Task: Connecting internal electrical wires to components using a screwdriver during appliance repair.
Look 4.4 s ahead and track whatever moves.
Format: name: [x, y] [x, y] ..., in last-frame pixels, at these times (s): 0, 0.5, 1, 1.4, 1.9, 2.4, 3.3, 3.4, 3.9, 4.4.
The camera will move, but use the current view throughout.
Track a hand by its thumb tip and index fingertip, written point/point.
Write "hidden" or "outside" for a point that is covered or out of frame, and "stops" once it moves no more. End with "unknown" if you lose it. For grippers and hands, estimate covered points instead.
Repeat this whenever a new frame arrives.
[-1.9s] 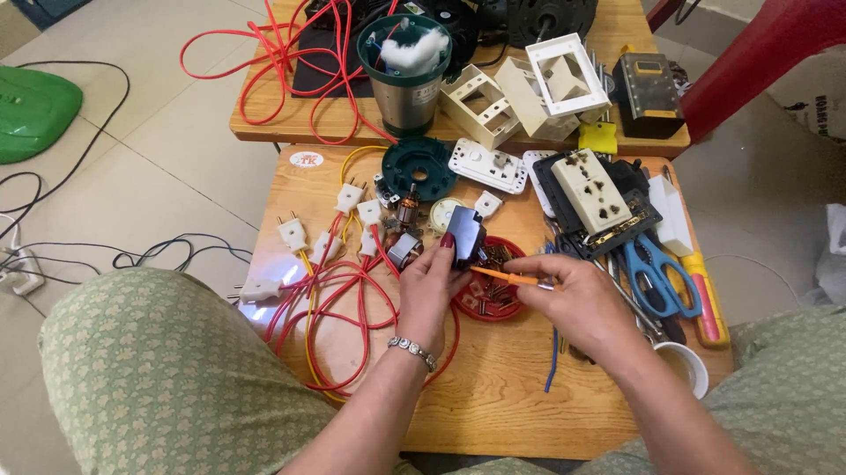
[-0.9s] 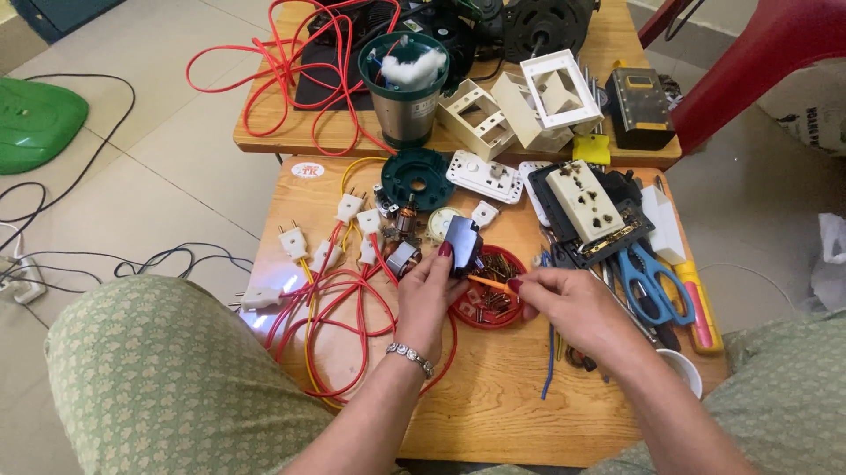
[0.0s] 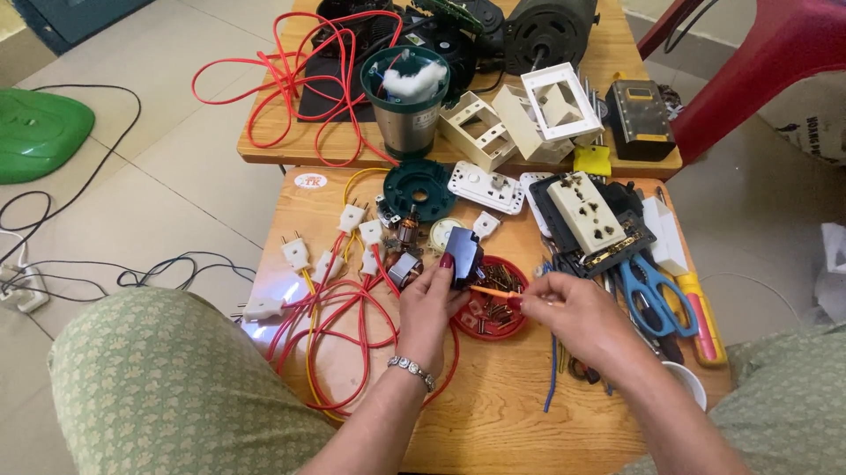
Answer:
orange screwdriver: [508, 296] [504, 298] [507, 300] [506, 302] [508, 300] [510, 301] [508, 297] [509, 298] [503, 299] [508, 273]
left hand: [446, 262]/[448, 261] [447, 262]/[448, 259] [448, 263]/[447, 258] [447, 263]/[448, 259] [449, 261]/[449, 258] [449, 263]/[450, 258] [451, 262]/[450, 256] [450, 261]/[450, 255] [450, 259]/[449, 255] [428, 252]/[452, 258]
right hand: [524, 302]/[523, 309] [522, 309]/[513, 306] [530, 304]/[519, 312] [532, 309]/[521, 325] [530, 318]/[521, 301] [525, 315]/[514, 297] [525, 315]/[516, 297] [520, 313]/[512, 297] [524, 310]/[511, 297] [544, 293]/[528, 273]

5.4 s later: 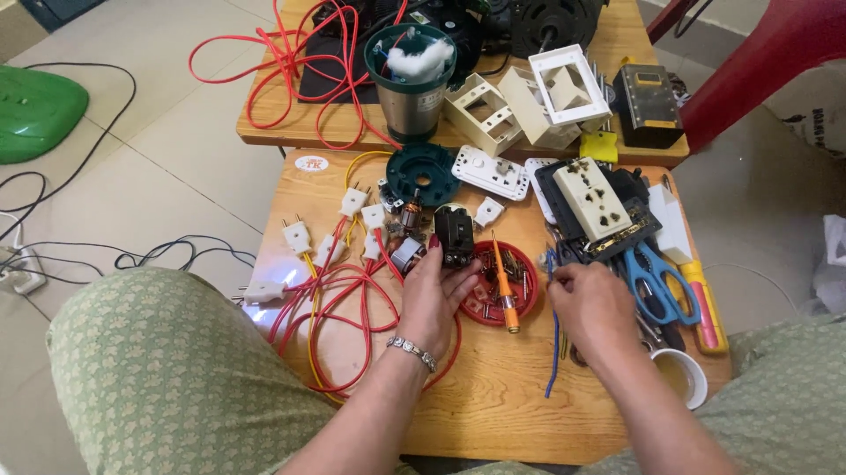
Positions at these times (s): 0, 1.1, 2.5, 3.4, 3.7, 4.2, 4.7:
black and grey switch block: [455, 235] [456, 233] [464, 239] [471, 234] [471, 231] [472, 229] [477, 227]
short blue wire: [555, 335] [550, 313] [524, 356] [525, 354] [518, 348] stops
left hand: [433, 242]/[452, 246] [438, 240]/[457, 243] [446, 238]/[469, 248] [456, 241]/[474, 239] [455, 242]/[478, 237] [467, 240]/[479, 234] [487, 256]/[453, 217]
right hand: [551, 289]/[551, 284] [543, 271]/[534, 255] [489, 296]/[480, 318] [494, 292]/[480, 297] [493, 289]/[478, 296] stops

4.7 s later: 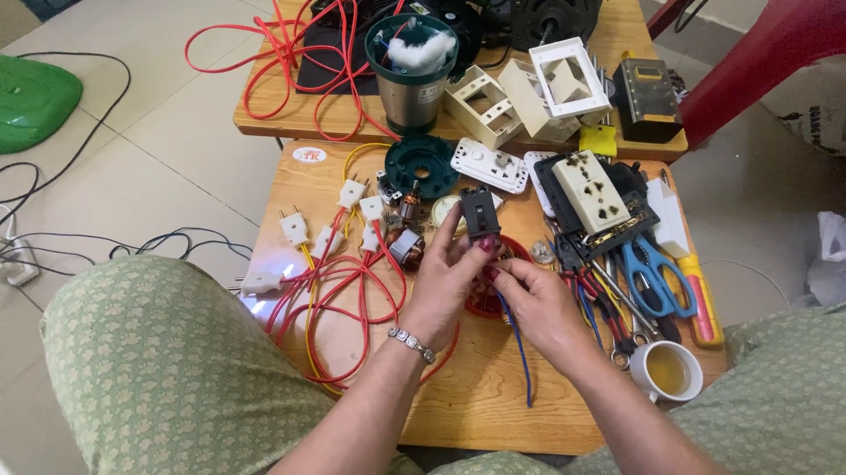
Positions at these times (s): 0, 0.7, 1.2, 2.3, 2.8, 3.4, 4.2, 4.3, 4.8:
black and grey switch block: [478, 216] [476, 216] [479, 213] [466, 209] [458, 208] stops
short blue wire: [517, 330] [494, 330] [502, 326] [483, 262] [472, 260] [480, 261] [481, 264] [482, 267] hidden
left hand: [489, 245]/[455, 207] [480, 261]/[460, 212] [479, 247]/[464, 207] [450, 224]/[471, 219] [441, 215]/[468, 225] [449, 218]/[477, 230] stops
right hand: [496, 279]/[483, 281] [492, 292]/[490, 268] [491, 289]/[489, 273] [492, 280]/[490, 265] [487, 278]/[485, 261] [489, 279]/[491, 267] [494, 283]/[492, 273] stops

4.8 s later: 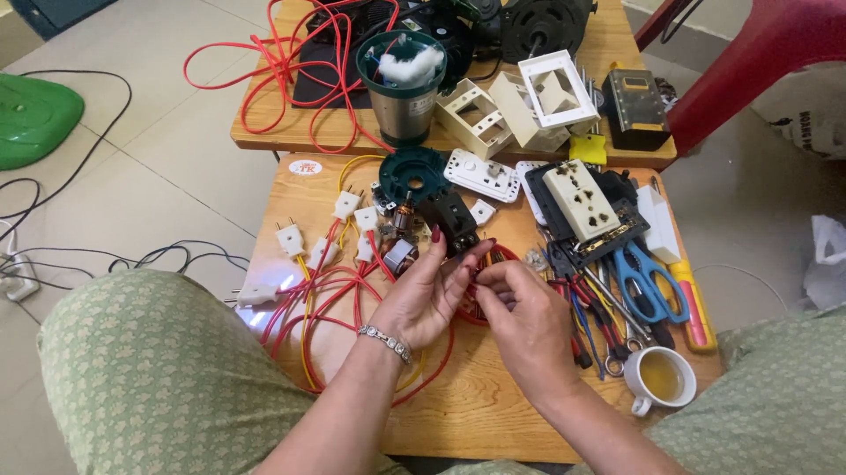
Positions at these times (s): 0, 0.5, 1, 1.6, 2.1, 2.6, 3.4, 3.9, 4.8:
black and grey switch block: [449, 220] [448, 223] [455, 230] [455, 235] [454, 239] [452, 234] [458, 233] [456, 232] [426, 237]
short blue wire: hidden hidden hidden [487, 358] [489, 351] [489, 350] [479, 350] [473, 348] [465, 358]
left hand: [439, 235]/[467, 236] [435, 237]/[458, 249] [441, 241]/[455, 256] [446, 242]/[456, 252] [446, 241]/[457, 254] [443, 239]/[458, 255] [442, 244]/[452, 261] [449, 233]/[462, 249] [395, 218]/[447, 243]
right hand: [481, 296]/[479, 287] [478, 292]/[478, 282] [477, 300]/[476, 288] [473, 310]/[474, 295] [476, 309]/[478, 293] [474, 307]/[479, 291] [472, 307]/[477, 285] [466, 303]/[470, 284] [449, 308]/[453, 292]

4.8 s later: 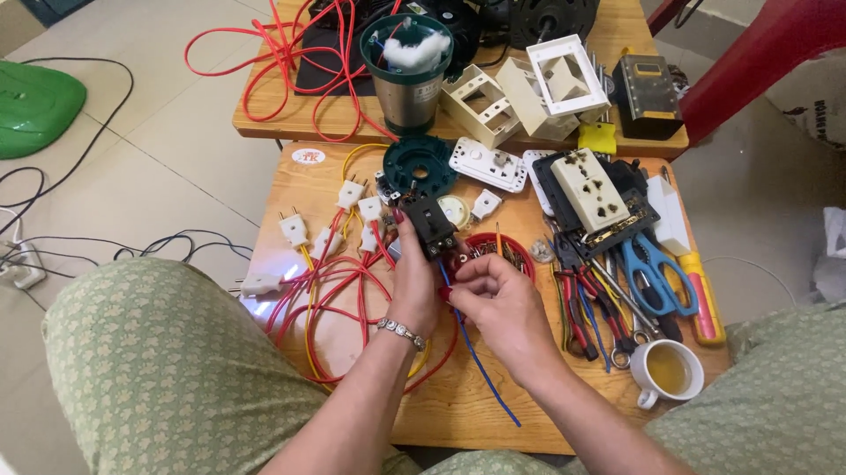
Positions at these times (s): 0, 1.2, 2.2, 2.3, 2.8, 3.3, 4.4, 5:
black and grey switch block: [430, 224] [429, 225] [446, 236] [447, 236] [451, 239] [456, 239] stops
orange screwdriver: [500, 248] [500, 277] [507, 265] [507, 268] [507, 271] [507, 269] [509, 277] [510, 280]
short blue wire: [469, 346] [436, 347] [432, 363] [432, 363] [431, 369] [420, 375] hidden hidden
left hand: [399, 205]/[451, 231] [402, 202]/[453, 247] [419, 220]/[460, 259] [421, 226]/[454, 250] [426, 226]/[454, 241] [434, 223]/[449, 237] [446, 227]/[453, 261] [446, 228]/[453, 259]
right hand: [453, 296]/[457, 280] [488, 278]/[511, 264] [526, 286]/[522, 270] [521, 283]/[521, 270] [523, 286]/[522, 273] [527, 286]/[524, 274] [533, 286]/[527, 281] [522, 291]/[522, 279]

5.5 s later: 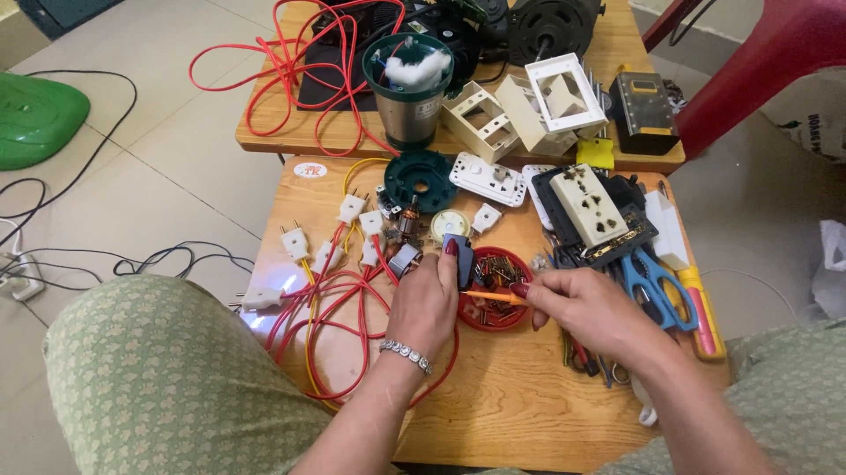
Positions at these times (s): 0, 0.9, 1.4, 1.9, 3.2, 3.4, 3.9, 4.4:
right hand: [535, 300]/[534, 327] [532, 306]/[529, 309] [531, 302]/[530, 306] [532, 306]/[522, 296] [513, 302]/[518, 294] [527, 303]/[520, 295] [523, 295]/[525, 309] [519, 302]/[518, 307]

